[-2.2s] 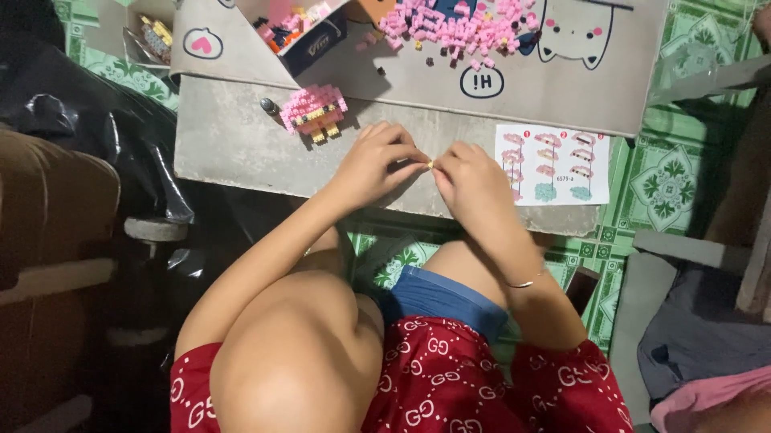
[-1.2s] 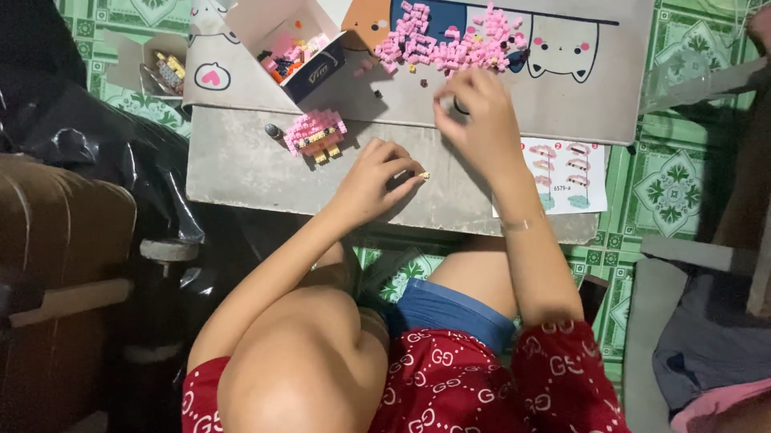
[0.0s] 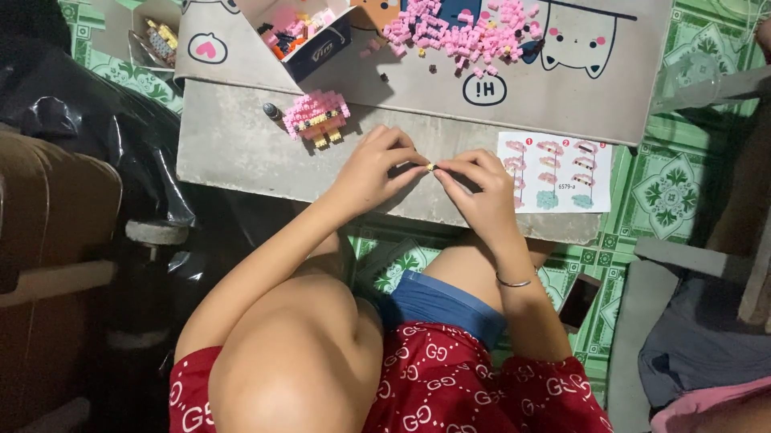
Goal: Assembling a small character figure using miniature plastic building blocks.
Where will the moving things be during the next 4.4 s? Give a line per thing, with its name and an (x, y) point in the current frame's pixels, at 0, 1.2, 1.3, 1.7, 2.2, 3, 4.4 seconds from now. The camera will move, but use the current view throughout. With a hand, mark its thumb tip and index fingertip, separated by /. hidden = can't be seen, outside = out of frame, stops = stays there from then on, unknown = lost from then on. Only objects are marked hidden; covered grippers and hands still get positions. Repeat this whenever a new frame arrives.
left hand: (423, 169)/(422, 164) (415, 180)/(415, 175) (415, 185)/(417, 178) (418, 178)/(426, 173) stops
right hand: (438, 171)/(438, 165) (434, 186)/(433, 166) (432, 182)/(429, 160) (424, 191)/(424, 158) (443, 176)/(461, 120) (504, 54)/(506, 50) (437, 174)/(440, 167)

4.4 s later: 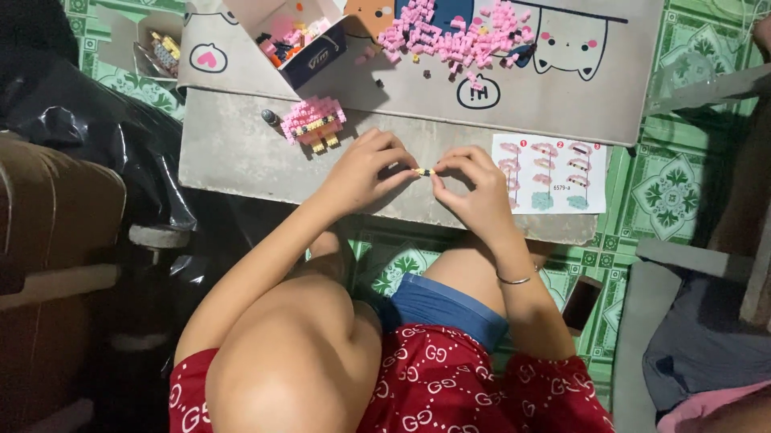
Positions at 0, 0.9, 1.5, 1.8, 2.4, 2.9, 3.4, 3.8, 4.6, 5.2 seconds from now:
yellow and black block strip: (422, 172) (421, 173) (406, 180) (406, 169) (414, 167) stops
tiny yellow block: (416, 58) (416, 58) (413, 58) (420, 81) (433, 126) (445, 164) (438, 165) (426, 168) stops
left hand: (415, 175)/(411, 168) (414, 176)/(409, 170) (399, 168)/(420, 173) (415, 180)/(424, 165) (413, 172)/(415, 165) stops
right hand: (432, 176)/(435, 169) (432, 177)/(436, 173) (409, 63)/(417, 55) (417, 64)/(408, 55) (439, 169)/(439, 166) (458, 170)/(459, 168) (439, 169)/(440, 163) (429, 170)/(427, 164) stops

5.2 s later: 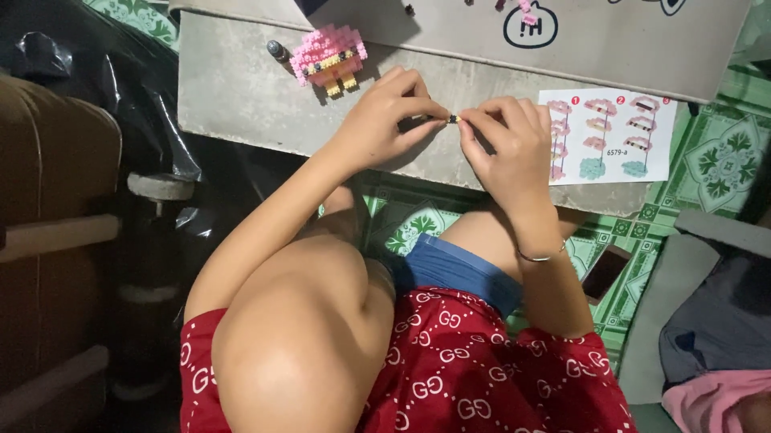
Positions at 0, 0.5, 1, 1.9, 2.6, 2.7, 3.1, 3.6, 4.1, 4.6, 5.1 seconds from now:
right hand: (465, 118)/(463, 117) (465, 128)/(460, 116) (495, 109)/(489, 105) (506, 82)/(494, 71) (478, 114)/(478, 105) (476, 113)/(473, 105) (466, 119)/(466, 111) (466, 118)/(465, 111) (466, 117)/(466, 111) (466, 120)/(465, 114) (509, 33)/(513, 8)

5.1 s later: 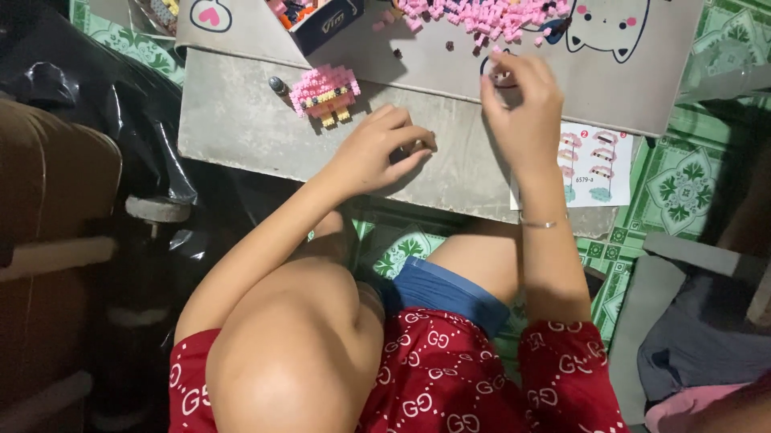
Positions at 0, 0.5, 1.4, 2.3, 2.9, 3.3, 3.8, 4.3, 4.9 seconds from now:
yellow and black block strip: (422, 146) (433, 151) (435, 150) (438, 151) (434, 155) stops
tiny pink block: hidden hidden (503, 57) (503, 57) (503, 57) (502, 60) (468, 133) (473, 139) (478, 146)
right hand: (486, 77)/(489, 56) (485, 69)/(484, 68) (456, 155)/(456, 149) (456, 155)/(453, 156) (543, 98)/(525, 81) (502, 63)/(506, 66) (475, 142)/(470, 135) (477, 151)/(475, 145) (483, 153)/(477, 145)

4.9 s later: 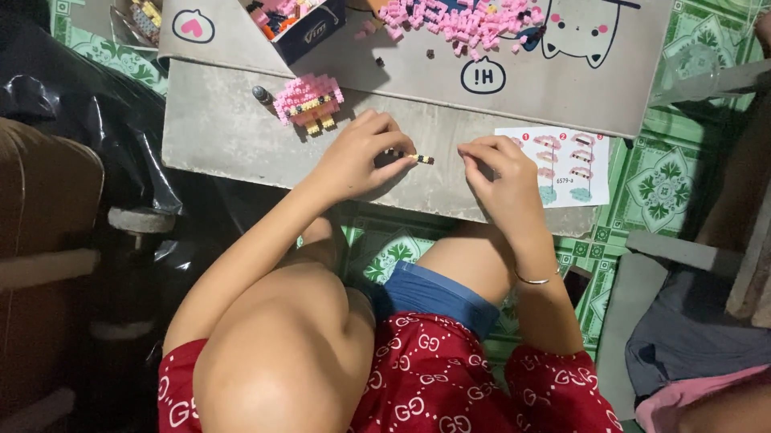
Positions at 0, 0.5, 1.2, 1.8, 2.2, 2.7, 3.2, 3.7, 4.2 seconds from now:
tiny pink block: (460, 150) (462, 154) (436, 160) (434, 160) hidden hidden hidden hidden hidden
tiny pink block: hidden hidden hidden hidden (475, 57) (465, 71) (439, 147) (436, 147) (432, 150)
right hand: (465, 156)/(459, 149) (463, 161)/(459, 150) (436, 168)/(437, 158) (434, 166)/(434, 163) (473, 75)/(474, 56) (467, 74)/(464, 64) (440, 151)/(437, 141) (438, 152)/(434, 141) (438, 152)/(435, 149)

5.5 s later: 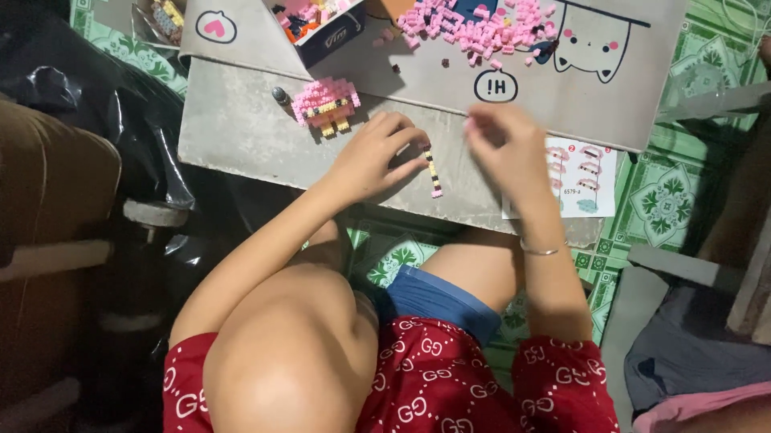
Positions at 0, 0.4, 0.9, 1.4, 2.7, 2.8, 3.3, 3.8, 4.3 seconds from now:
tiny pink block: (469, 124) (459, 135) (448, 150) (443, 150) (433, 151) (433, 151) (431, 152) (432, 147) (432, 141)
left hand: (426, 164)/(425, 143) (423, 154)/(424, 141) (426, 161)/(421, 153) (424, 158)/(420, 154) (422, 156)/(419, 154) (422, 157)/(419, 155) (421, 157)/(418, 154) (422, 157)/(418, 154) (420, 145)/(421, 140)
right hand: (467, 126)/(467, 113) (448, 142)/(444, 138) (449, 147)/(448, 142) (447, 153)/(443, 146) (439, 154)/(434, 148) (439, 153)/(434, 147) (439, 153)/(436, 149) (432, 155)/(433, 155) (496, 66)/(497, 60)

